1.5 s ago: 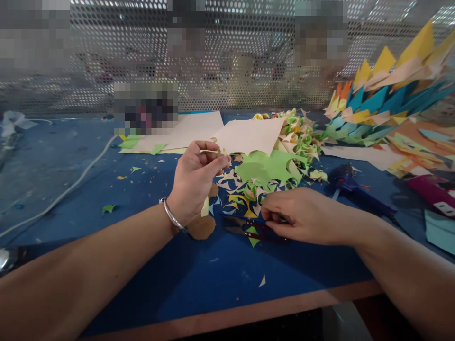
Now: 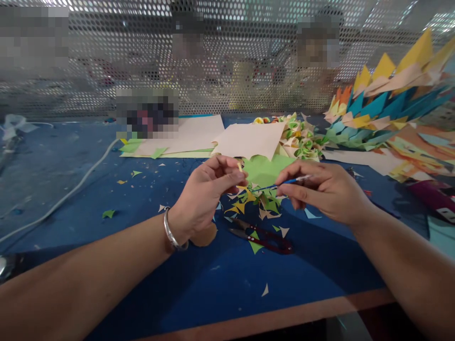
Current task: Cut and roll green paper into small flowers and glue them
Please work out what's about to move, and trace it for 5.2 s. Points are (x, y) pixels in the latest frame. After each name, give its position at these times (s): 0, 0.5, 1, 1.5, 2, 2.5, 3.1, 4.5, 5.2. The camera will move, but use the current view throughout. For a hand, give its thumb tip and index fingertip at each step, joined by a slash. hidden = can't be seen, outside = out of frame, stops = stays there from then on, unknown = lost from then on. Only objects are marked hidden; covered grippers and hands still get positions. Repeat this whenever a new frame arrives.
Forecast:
small pale yellow paper strip: (240, 168) (244, 172) (248, 177) (251, 182) (258, 189) (259, 195) (260, 198) (264, 200) (267, 202)
thin blue paintbrush: (286, 183) (283, 183) (319, 158) (299, 160) (295, 162) (296, 164) (299, 165) (300, 177) (297, 179)
left hand: (247, 174)/(238, 171) (274, 220)/(284, 228) (254, 188)/(254, 184) (259, 183)/(252, 179) (257, 177)/(252, 187) (263, 183)/(259, 194) (260, 188)/(259, 205) (263, 193)/(264, 203) (270, 200)/(264, 200)
right hand: (277, 189)/(277, 189) (276, 188)/(273, 190) (319, 154)/(315, 157) (302, 155)/(299, 159) (295, 158)/(294, 160) (296, 159)/(295, 161) (294, 164)/(292, 166) (280, 179)/(284, 193) (281, 181)/(286, 194)

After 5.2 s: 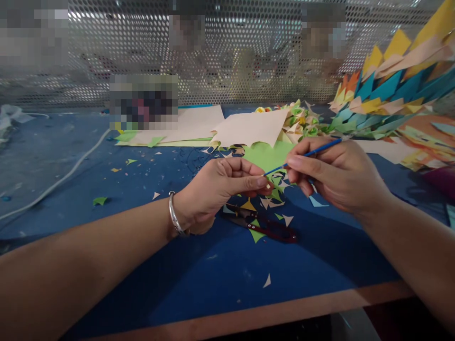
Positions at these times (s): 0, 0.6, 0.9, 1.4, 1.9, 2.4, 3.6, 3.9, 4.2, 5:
small pale yellow paper strip: (268, 184) (269, 184) (269, 186) (266, 188) (267, 188) hidden (254, 166) (254, 167) (253, 167) (257, 166)
thin blue paintbrush: (302, 157) (305, 159) (304, 161) (306, 163) (307, 162) (310, 156) (321, 147) (321, 148) (320, 149) (337, 157)
left hand: (271, 182)/(265, 182) (270, 182)/(263, 183) (269, 183)/(269, 185) (270, 187)/(266, 198) (271, 187)/(264, 196) (275, 179)/(263, 180) (260, 172)/(252, 168) (260, 172)/(252, 169) (259, 172)/(250, 169) (267, 174)/(258, 173)
right hand: (284, 160)/(290, 176) (284, 164)/(289, 175) (284, 166)/(290, 177) (279, 175)/(290, 181) (283, 170)/(290, 180) (288, 160)/(292, 175) (299, 145)/(308, 160) (298, 147)/(305, 160) (297, 149)/(303, 161) (295, 163)/(297, 176)

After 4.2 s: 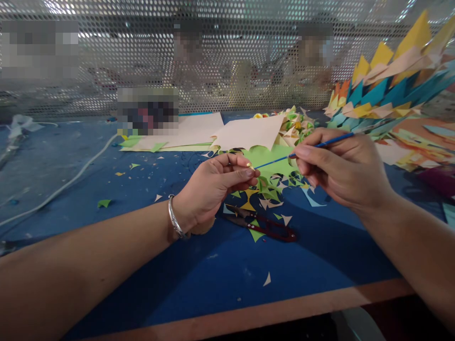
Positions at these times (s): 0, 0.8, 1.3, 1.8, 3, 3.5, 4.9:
small pale yellow paper strip: (251, 167) (255, 165) (251, 162) (248, 160) (247, 163) (247, 160) (252, 157)
thin blue paintbrush: (313, 148) (328, 154) (335, 159) (339, 169) (335, 174) (335, 174) (348, 176)
left hand: (257, 172)/(248, 169) (264, 173)/(256, 172) (257, 164)/(252, 169) (254, 162)/(251, 165) (253, 162)/(249, 164) (248, 162)/(246, 162) (255, 163)/(248, 162)
right hand: (291, 149)/(298, 160) (290, 161)/(293, 174) (291, 163)/(290, 175) (289, 168)/(283, 181) (287, 170)/(281, 181) (286, 172)/(282, 184) (294, 169)/(287, 174)

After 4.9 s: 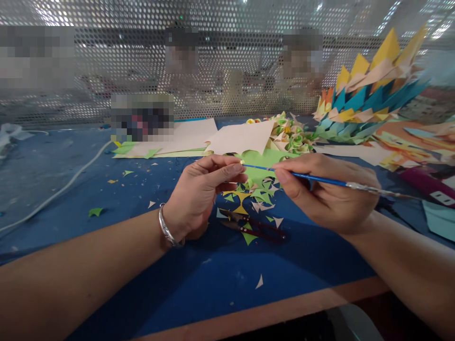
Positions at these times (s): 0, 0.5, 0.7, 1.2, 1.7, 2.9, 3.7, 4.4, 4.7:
small pale yellow paper strip: (242, 163) (236, 161) (234, 162) (246, 183) (244, 186) (246, 187) (245, 173) stops
thin blue paintbrush: (325, 180) (324, 179) (310, 172) (287, 164) (273, 197) (280, 208) stops
small green paper flower: hidden hidden hidden hidden hidden (251, 188) (249, 175) stops
left hand: (245, 168)/(238, 167) (239, 164)/(231, 166) (239, 166)/(229, 163) (249, 184)/(246, 182) (239, 189)/(250, 191) (241, 187)/(242, 192) (244, 176)/(245, 172) (246, 175)/(245, 173) (249, 179)/(249, 175)
right hand: (280, 174)/(273, 178) (279, 173)/(276, 181) (274, 173)/(276, 189) (276, 182)/(296, 188) (262, 185)/(268, 188) (254, 189)/(256, 187) (250, 180)/(254, 179) (250, 181)/(254, 178) (255, 180)/(253, 177)

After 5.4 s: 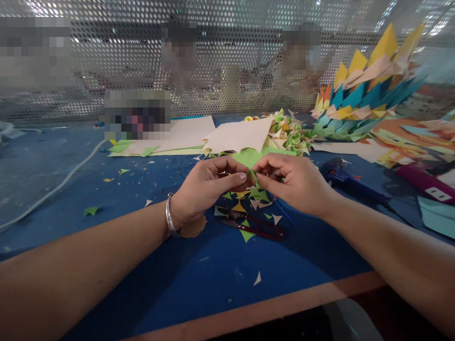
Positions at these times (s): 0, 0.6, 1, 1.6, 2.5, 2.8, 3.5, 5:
left hand: (250, 178)/(248, 177) (241, 180)/(246, 182) (245, 184)/(244, 184) (245, 182)/(244, 177) (231, 164)/(230, 162) (241, 180)/(247, 182) (239, 181)/(249, 177) (245, 185)/(245, 184)
right hand: (253, 179)/(253, 182) (254, 182)/(254, 186) (252, 186)/(253, 189) (253, 189)/(254, 188) (251, 192)/(251, 187) (253, 187)/(254, 183) (253, 184)/(255, 181) (251, 187)/(252, 181)

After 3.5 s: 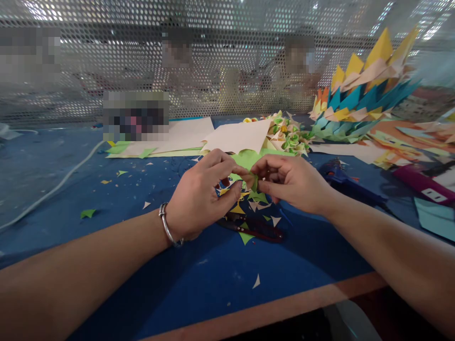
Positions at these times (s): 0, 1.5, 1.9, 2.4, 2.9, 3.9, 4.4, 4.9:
left hand: (238, 183)/(248, 179) (244, 188)/(244, 186) (238, 185)/(244, 188) (243, 189)/(244, 190) (246, 187)/(240, 186) (242, 185)/(246, 187) (241, 188)/(246, 191) (241, 189)/(246, 193)
right hand: (252, 186)/(254, 182) (250, 189)/(251, 183) (250, 189)/(251, 185) (249, 189)/(251, 190) (253, 185)/(248, 185) (255, 184)/(255, 188) (255, 186)/(254, 192) (256, 188)/(253, 194)

